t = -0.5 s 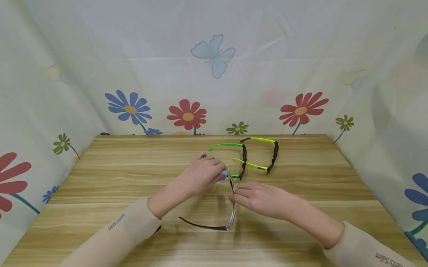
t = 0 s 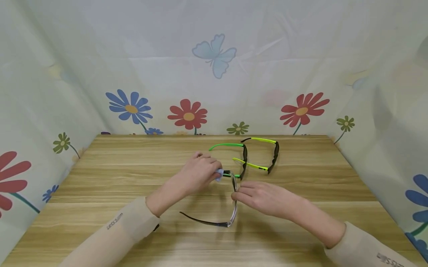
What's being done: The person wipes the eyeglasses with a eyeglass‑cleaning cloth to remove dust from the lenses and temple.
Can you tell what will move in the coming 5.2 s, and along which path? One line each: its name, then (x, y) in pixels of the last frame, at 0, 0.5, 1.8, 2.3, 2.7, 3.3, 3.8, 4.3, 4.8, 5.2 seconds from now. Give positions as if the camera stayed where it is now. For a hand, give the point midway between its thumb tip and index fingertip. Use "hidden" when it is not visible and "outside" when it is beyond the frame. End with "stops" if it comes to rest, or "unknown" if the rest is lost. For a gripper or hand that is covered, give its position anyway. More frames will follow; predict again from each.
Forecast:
silver-framed sunglasses with black temples: (235, 200) (238, 195) (241, 194) (238, 198) (235, 202) (233, 200) (236, 196) (237, 194) (237, 192) (240, 182)
light blue cleaning cloth: (219, 175) (211, 172) (205, 168) (216, 173) (224, 176) (221, 176) (213, 174) (205, 174) (196, 174) (176, 174)
left hand: (224, 173) (216, 170) (212, 167) (223, 171) (230, 175) (227, 174) (219, 173) (211, 172) (202, 173) (183, 172)
right hand: (242, 195) (245, 192) (247, 192) (244, 195) (241, 197) (241, 195) (243, 192) (244, 190) (243, 188) (245, 182)

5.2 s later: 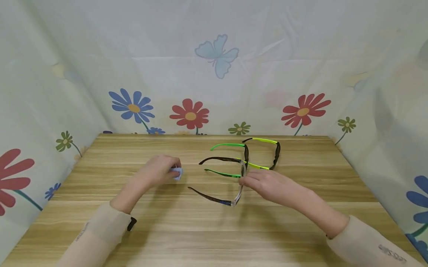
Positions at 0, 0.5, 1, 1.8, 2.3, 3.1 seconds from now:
silver-framed sunglasses with black temples: (241, 182) (236, 173) (226, 166) (216, 165) (210, 165) (204, 161)
light blue cleaning cloth: (178, 174) (172, 182) (174, 199) (172, 210) stops
left hand: (184, 171) (178, 180) (179, 196) (180, 208) (178, 198) (178, 191)
right hand: (247, 182) (239, 174) (230, 169) (220, 168) (215, 168) (207, 161)

